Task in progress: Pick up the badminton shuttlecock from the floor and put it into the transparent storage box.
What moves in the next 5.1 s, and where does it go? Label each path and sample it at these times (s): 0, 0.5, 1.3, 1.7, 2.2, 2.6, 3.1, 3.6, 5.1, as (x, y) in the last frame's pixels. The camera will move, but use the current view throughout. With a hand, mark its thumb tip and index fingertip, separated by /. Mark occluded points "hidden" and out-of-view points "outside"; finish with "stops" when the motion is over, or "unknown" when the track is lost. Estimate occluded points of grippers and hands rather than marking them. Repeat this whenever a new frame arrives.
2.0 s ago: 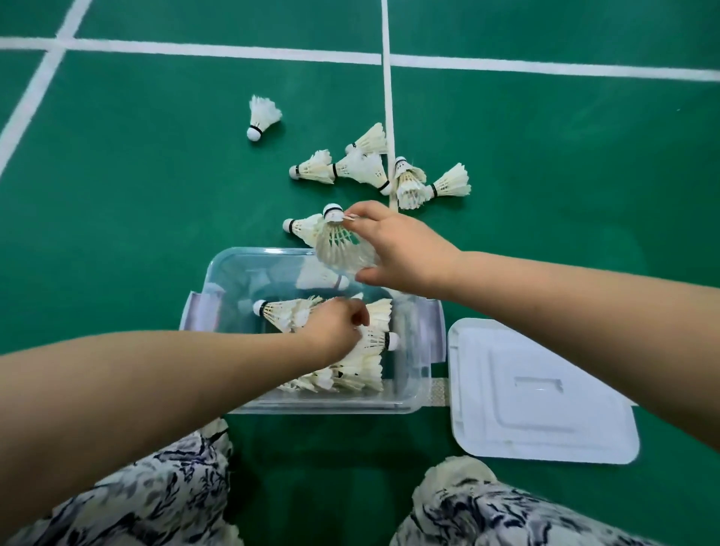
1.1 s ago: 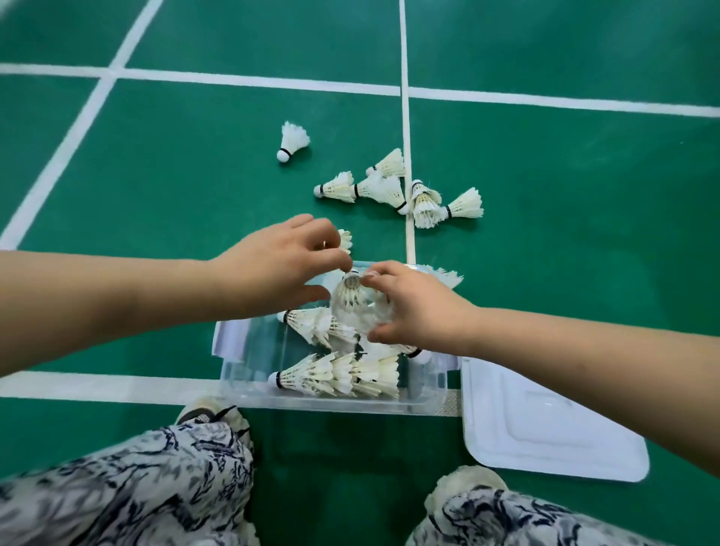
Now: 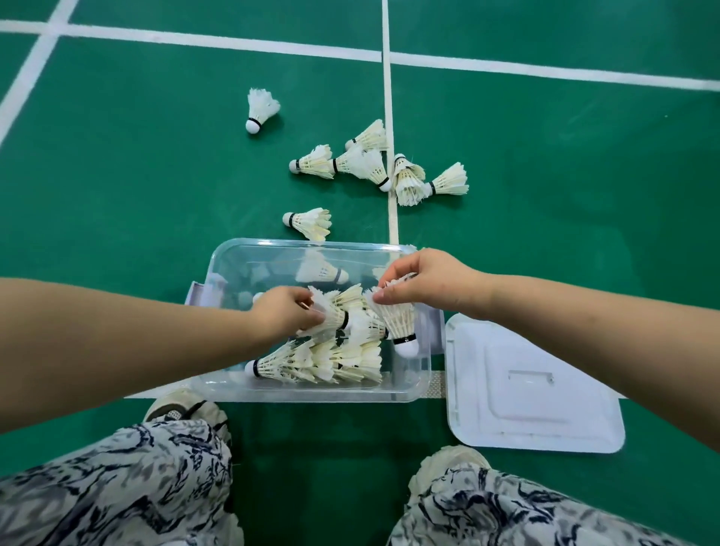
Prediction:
white feather shuttlecock: (326, 313) (349, 325) (354, 327) stops
white feather shuttlecock: (397, 320) (394, 320) (336, 320) (296, 311) (333, 323) stops
white feather shuttlecock: (308, 223) (308, 223) (308, 223) (308, 223) (308, 223) (308, 223) (308, 223) (317, 220) (292, 309)
frayed white shuttlecock: (423, 257) (423, 257) (423, 257) (423, 257) (423, 257) (423, 257) (423, 257) (415, 255) (322, 239)
left hand: (324, 317)/(320, 309) (352, 339)/(339, 332) (323, 315)/(313, 309) (297, 302)/(282, 301) (335, 325)/(319, 321) (324, 226)/(315, 222) (327, 227)/(319, 193) (302, 226)/(316, 225) (286, 286)/(276, 296)
right hand: (368, 299)/(380, 299) (362, 297)/(372, 274) (299, 299)/(313, 251) (339, 254)/(352, 246) (350, 260)/(363, 258) (387, 237)/(390, 237) (409, 226)/(420, 223) (418, 243)/(418, 250) (334, 227)/(342, 227)

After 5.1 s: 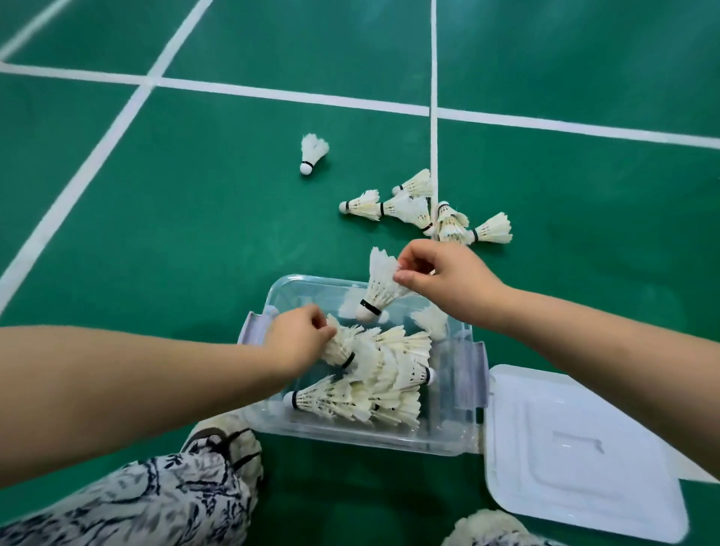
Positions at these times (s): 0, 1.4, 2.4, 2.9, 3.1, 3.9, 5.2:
white feather shuttlecock: (340, 348) (348, 364) stops
frayed white shuttlecock: (381, 286) (322, 311) (304, 363) (301, 369) stops
white feather shuttlecock: (358, 305) (358, 305) (358, 305) (358, 305) (358, 305) (358, 305) (369, 231)
cream feather shuttlecock: (431, 321) (431, 321) (431, 321) (431, 321) (431, 321) (431, 321) (434, 231)
left hand: (334, 324)/(325, 332) (316, 308)/(299, 307) (309, 360)/(297, 356) (354, 246)/(360, 256) (354, 245)/(353, 252) (371, 253)/(373, 284) (375, 229)/(367, 215)
right hand: (390, 274)/(399, 276) (362, 273)/(353, 257) (428, 278)/(419, 265) (446, 285)/(438, 277) (460, 266)/(455, 266) (439, 263)/(433, 287) (430, 226)/(441, 225)

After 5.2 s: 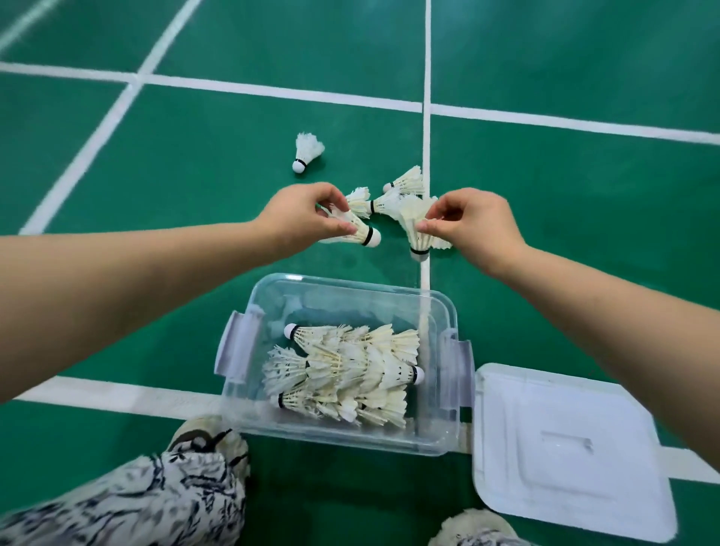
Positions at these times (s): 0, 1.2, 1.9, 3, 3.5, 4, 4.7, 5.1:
white feather shuttlecock: (352, 229) (287, 248) (299, 262) (338, 322) (364, 326) (354, 328) (335, 327) (335, 324)
cream feather shuttlecock: (419, 229) (314, 317) (315, 319) (315, 319) (315, 319) (326, 321) (314, 323) (310, 324)
left hand: (358, 227)/(350, 212) (280, 206)/(281, 223) (297, 221)/(297, 240) (347, 280)/(337, 296) (322, 291)/(334, 295) (307, 324)/(300, 320) (316, 329)/(329, 303) (378, 265)/(374, 259)
right hand: (413, 223)/(425, 222) (341, 320)/(341, 323) (321, 314)/(309, 305) (325, 302)/(321, 259) (363, 297)/(371, 310) (365, 308)/(369, 322) (336, 314)/(342, 326) (374, 257)/(373, 277)

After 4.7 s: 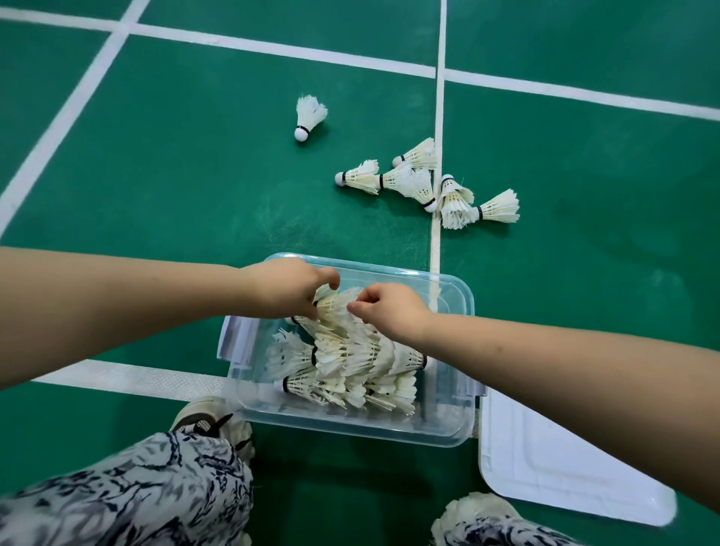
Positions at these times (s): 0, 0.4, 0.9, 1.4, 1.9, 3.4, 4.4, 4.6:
cream feather shuttlecock: (359, 177) (359, 177) (359, 177) (383, 198) (378, 196) hidden hidden hidden
white feather shuttlecock: (396, 179) (396, 179) (396, 179) (396, 179) (392, 194) (341, 246) (354, 275) (353, 278)
nested white shuttlecocks: (456, 203) (456, 203) (456, 203) (456, 187) (460, 206) (354, 313) (372, 314) (373, 310)
left hand: (324, 314)/(337, 286) (393, 248)/(389, 241) (381, 205)/(387, 158) (391, 204)/(419, 168) (381, 206)/(382, 181) (339, 264)/(337, 227) (350, 290)/(363, 247) (349, 294)/(364, 249)
right hand: (345, 299)/(351, 311) (389, 239)/(387, 261) (443, 217)/(454, 203) (436, 191)/(446, 183) (469, 206)/(463, 197) (361, 312)/(362, 305) (388, 303)/(383, 305) (385, 298)/(395, 302)

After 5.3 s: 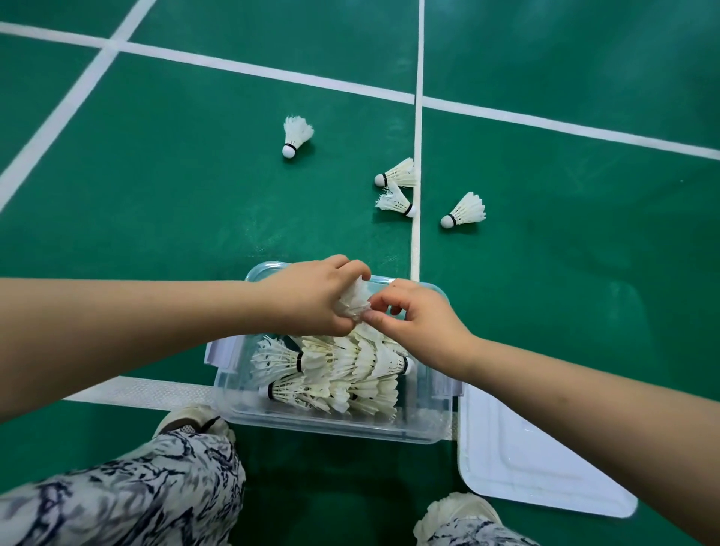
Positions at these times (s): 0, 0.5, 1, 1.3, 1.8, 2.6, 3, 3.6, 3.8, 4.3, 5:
cream feather shuttlecock: hidden (316, 295) (317, 305) (318, 310) (326, 332) (284, 390) (277, 394) stops
white feather shuttlecock: (354, 298) (416, 318) (388, 319) (379, 317) (381, 316) (381, 316) (381, 316) (381, 316) (381, 316) (381, 316) hidden
frayed white shuttlecock: (395, 202) (395, 202) (395, 202) (395, 202) (395, 202) (395, 202) (395, 202) (395, 202) (401, 195) (391, 214) (335, 298)
white feather shuttlecock: (464, 212) (464, 212) (464, 212) (464, 212) (464, 212) (464, 212) (464, 212) (464, 212) (464, 199) (451, 201) (399, 322)
left hand: (362, 315)/(373, 266) (327, 303)/(344, 242) (323, 314)/(345, 254) (326, 332)/(351, 266) (338, 369)/(368, 283) (307, 326)/(327, 285) (331, 315)/(356, 282) (387, 206)/(389, 185) (397, 195)/(398, 168) (388, 192)/(398, 178) (356, 249)/(383, 247)
right hand: (357, 313)/(360, 319) (429, 309)/(443, 328) (399, 315)/(396, 335) (383, 321)/(389, 342) (307, 337)/(323, 360) (287, 400)/(300, 411) (343, 336)/(346, 352) (468, 220)/(460, 226) (475, 208)/(473, 203) (463, 211)/(450, 210) (419, 275)/(405, 274)

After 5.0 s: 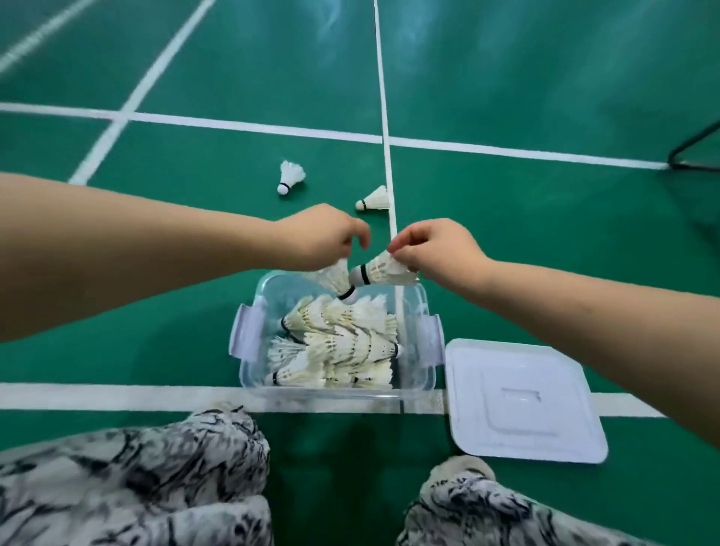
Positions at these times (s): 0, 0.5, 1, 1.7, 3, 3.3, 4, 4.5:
frayed white shuttlecock: (336, 280) (318, 305) (318, 312) (331, 327) (338, 356) (333, 360) stops
white feather shuttlecock: (382, 270) (350, 349) (320, 364) (312, 364) stops
left hand: (349, 239)/(368, 239) (321, 269)/(326, 272) (323, 272)/(330, 277) (345, 294)/(350, 299) (351, 293)/(357, 272) (352, 296)/(358, 278) (350, 290)/(354, 285) (317, 223)/(309, 230)
right hand: (396, 252)/(386, 251) (365, 338)/(354, 341) (332, 372)/(321, 376) (329, 317)/(334, 304) (348, 341)/(355, 354) (341, 360)/(343, 366) (376, 314)/(361, 319) (379, 229)/(368, 229)

